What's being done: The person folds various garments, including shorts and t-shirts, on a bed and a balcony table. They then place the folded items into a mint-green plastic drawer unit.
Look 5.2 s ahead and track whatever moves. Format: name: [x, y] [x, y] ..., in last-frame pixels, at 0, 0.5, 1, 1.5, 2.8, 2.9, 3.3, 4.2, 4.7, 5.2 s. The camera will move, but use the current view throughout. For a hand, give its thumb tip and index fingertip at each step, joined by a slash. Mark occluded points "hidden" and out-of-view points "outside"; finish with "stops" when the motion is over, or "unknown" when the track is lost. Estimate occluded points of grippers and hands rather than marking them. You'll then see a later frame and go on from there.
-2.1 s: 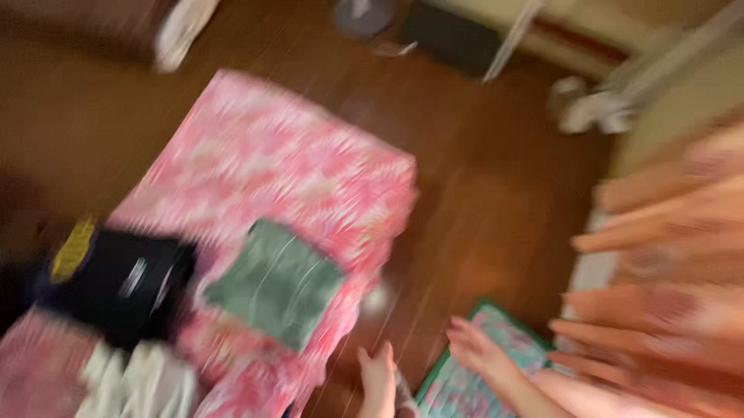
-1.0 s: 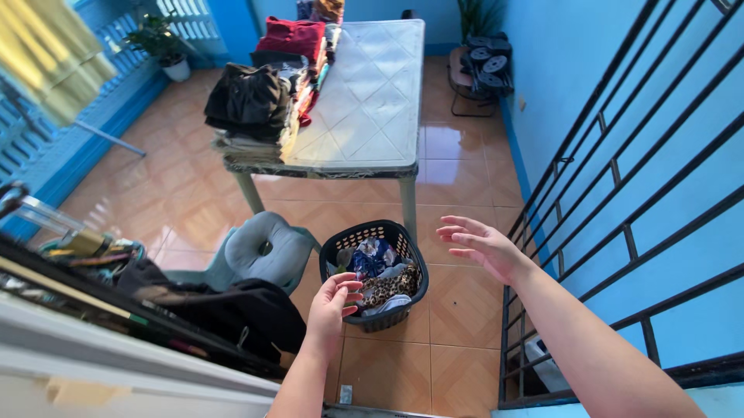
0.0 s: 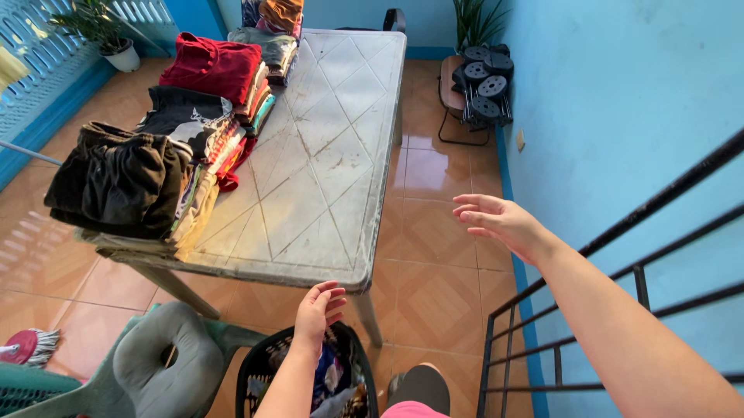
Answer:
stack of folded t-shirts with dark green pixel-print shirt on top: [265, 51] [265, 51] [265, 51] [260, 58] [358, 70] [369, 89] [391, 199] outside hidden hidden
left hand: [330, 290]/[339, 281] [331, 143]/[337, 143] [288, 88]/[290, 99] [270, 82]/[267, 111] [360, 90]/[360, 108] [376, 109]/[376, 125] [420, 220]/[409, 235] outside unknown
right hand: [464, 210]/[456, 199] [406, 65]/[399, 73] [355, 34]/[350, 47] [290, 51]/[294, 64] [360, 69]/[365, 86] [365, 86]/[371, 104] [360, 187]/[375, 199] outside outside unknown

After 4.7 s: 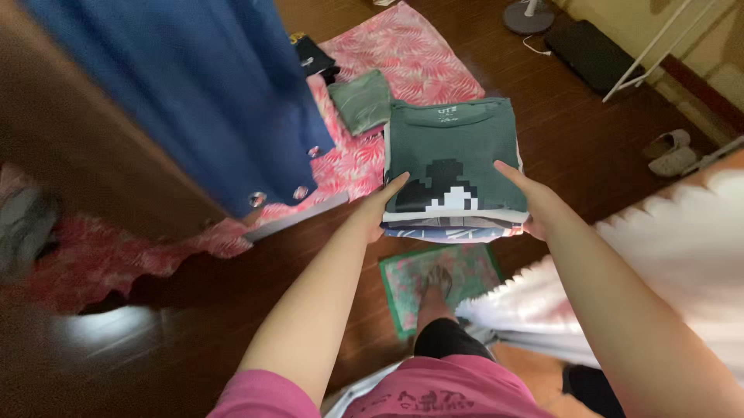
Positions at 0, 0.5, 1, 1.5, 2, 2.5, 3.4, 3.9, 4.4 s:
stack of folded t-shirts with dark green pixel-print shirt on top: [451, 168] [460, 27] [431, 5] [427, 58] stops
folded sage green t-shirt with white line print: [362, 101] [362, 101] [362, 101] [362, 101] [362, 101] [363, 99] [357, 76] outside outside
left hand: [407, 180]/[415, 187] [426, 53]/[430, 72] [415, 35]/[416, 53] [421, 90]/[416, 99] [398, 120]/[393, 125] [375, 127]/[382, 138] [358, 114]/[370, 109] outside outside
right hand: [504, 169]/[492, 182] [495, 16]/[495, 49] [460, 12]/[462, 29] [454, 67]/[455, 75] [453, 65]/[458, 59] [400, 109]/[402, 115] [375, 73]/[375, 82] outside outside

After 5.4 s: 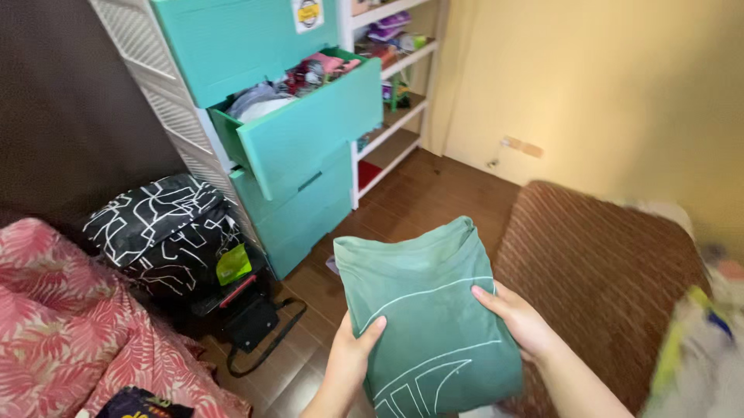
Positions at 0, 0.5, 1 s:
folded sage green t-shirt with white line print: [428, 322] [346, 162] [279, 99]
left hand: [383, 321]/[378, 304] [303, 152]/[303, 155] [244, 92]/[242, 99]
right hand: [478, 289]/[461, 283] [366, 122]/[358, 131] [294, 79]/[287, 87]

